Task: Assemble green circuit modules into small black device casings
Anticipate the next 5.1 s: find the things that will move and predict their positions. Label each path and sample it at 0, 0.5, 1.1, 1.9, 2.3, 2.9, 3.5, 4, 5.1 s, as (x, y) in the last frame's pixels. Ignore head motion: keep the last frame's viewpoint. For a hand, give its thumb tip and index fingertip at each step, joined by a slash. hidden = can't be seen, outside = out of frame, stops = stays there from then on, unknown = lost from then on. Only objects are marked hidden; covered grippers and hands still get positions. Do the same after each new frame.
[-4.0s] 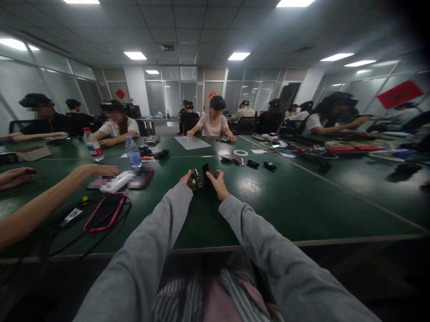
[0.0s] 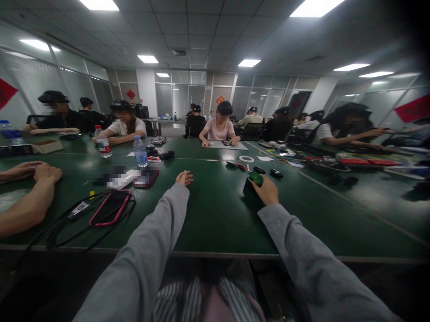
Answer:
green circuit module: (255, 179) (317, 188) (309, 193) (197, 177) (197, 180) (203, 181) (198, 183) (194, 179) (192, 174)
small black device casing: (251, 191) (310, 195) (304, 200) (199, 184) (199, 186) (209, 182) (207, 182) (215, 177) (207, 189)
left hand: (185, 171)/(189, 172) (186, 172)/(189, 173) (187, 172)/(190, 173) (200, 174)/(196, 170) (195, 172)/(194, 170) (200, 172)/(206, 176) (201, 175)/(202, 174) (190, 171)/(193, 172) (183, 164)/(193, 166)
right hand: (253, 182)/(259, 175) (311, 191)/(325, 185) (302, 193)/(315, 191) (201, 186)/(201, 175) (206, 179)/(207, 179) (207, 179)/(211, 177) (205, 180)/(208, 176) (213, 176)/(221, 173) (214, 175)/(213, 171)

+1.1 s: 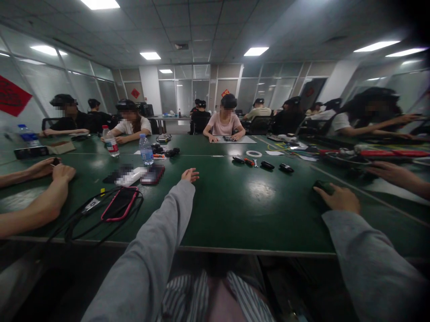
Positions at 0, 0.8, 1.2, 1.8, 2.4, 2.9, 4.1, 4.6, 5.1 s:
green circuit module: (324, 187) (202, 173) (203, 176) (209, 176) (203, 179) (200, 175) (197, 169) (208, 173) (218, 166)
small black device casing: (318, 195) (205, 180) (205, 182) (215, 177) (213, 178) (221, 173) (213, 185) stops
left hand: (192, 168)/(195, 169) (206, 170)/(201, 166) (200, 168)/(199, 166) (205, 168)/(212, 171) (206, 170)/(208, 170) (195, 167)/(199, 168) (188, 161)/(199, 162) (203, 160)/(197, 159) (205, 159)/(209, 159)
right hand: (316, 188)/(331, 185) (207, 182)/(206, 170) (211, 175)/(213, 174) (213, 174)/(217, 172) (211, 176)/(214, 172) (219, 171)/(227, 168) (220, 170)/(219, 166) (206, 181)/(208, 163) (216, 172)/(221, 160)

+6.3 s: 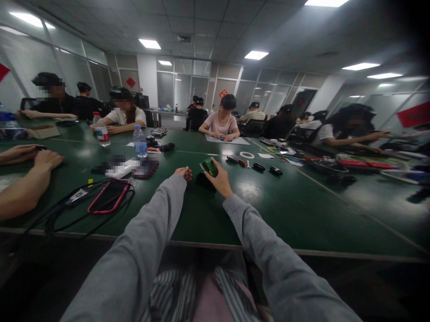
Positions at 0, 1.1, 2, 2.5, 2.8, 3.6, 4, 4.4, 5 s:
green circuit module: (210, 167) (235, 165) (236, 160) (238, 160) (236, 159) (225, 165) (218, 168) (212, 170) (210, 169)
small black device casing: (205, 182) (205, 182) (220, 193) (207, 183) (207, 180) (200, 168) (196, 166) (200, 171) (198, 173)
right hand: (207, 172)/(212, 158) (231, 167)/(239, 159) (232, 162)/(243, 157) (234, 161)/(244, 155) (232, 160)/(240, 155) (227, 161)/(225, 161) (221, 162)/(219, 162) (217, 166)/(216, 164) (215, 165)/(212, 164)

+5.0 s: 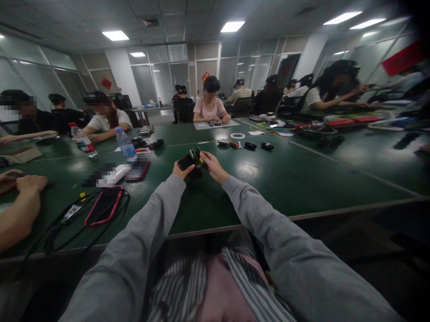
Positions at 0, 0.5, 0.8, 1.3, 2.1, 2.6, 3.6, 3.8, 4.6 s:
green circuit module: (198, 158) (196, 159) (196, 160) (194, 161) (199, 155) (193, 154) (183, 167) (195, 160) (203, 159)
small black device casing: (187, 165) (187, 166) (188, 166) (188, 168) (182, 166) (185, 173) (184, 176) (190, 166) (194, 169)
left hand: (195, 166)/(185, 161) (194, 165)/(183, 162) (195, 166)/(184, 161) (194, 169)/(185, 163) (179, 154)/(185, 159) (187, 167)/(196, 170) (181, 165)/(192, 171) (174, 156)/(188, 161) (187, 163)/(184, 164)
right hand: (201, 153)/(199, 153) (196, 159)/(195, 154) (198, 157)/(196, 152) (196, 161)/(194, 156) (201, 152)/(198, 148) (197, 155)/(193, 146) (185, 171)/(179, 161) (192, 160)/(190, 153) (200, 156)/(202, 156)

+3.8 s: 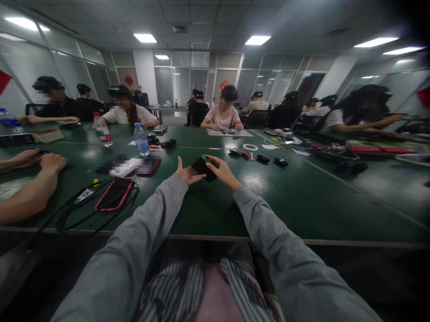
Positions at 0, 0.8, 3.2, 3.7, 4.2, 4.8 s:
small black device casing: (203, 169) (205, 173) hidden hidden (286, 176) (217, 169)
left hand: (189, 157)/(201, 164) (199, 166)/(196, 166) (201, 182)/(201, 177) (199, 183)/(201, 178) (199, 182)/(201, 178) (204, 170)/(201, 166)
right hand: (207, 164)/(205, 156) (215, 161)/(216, 161) unknown

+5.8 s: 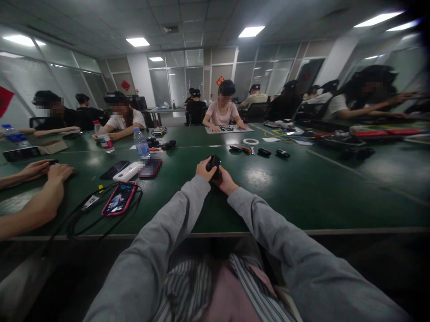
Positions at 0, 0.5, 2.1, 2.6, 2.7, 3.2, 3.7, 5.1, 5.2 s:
green circuit module: hidden (219, 166) hidden (210, 169) (208, 168) (204, 168) (201, 168) (198, 161) (199, 160)
small black device casing: (214, 168) (201, 158) hidden (206, 166) (210, 173) (209, 167) (219, 163) (223, 172) (223, 172)
left hand: (215, 168)/(211, 157) (199, 156)/(197, 152) unknown
right hand: (219, 166)/(216, 166) (224, 163)/(221, 164) (212, 163)/(214, 159) (212, 164)/(208, 166) (212, 164)/(211, 163) (210, 166)/(211, 159) (222, 157)/(219, 160) (202, 171)/(199, 155) (204, 169)/(200, 154)

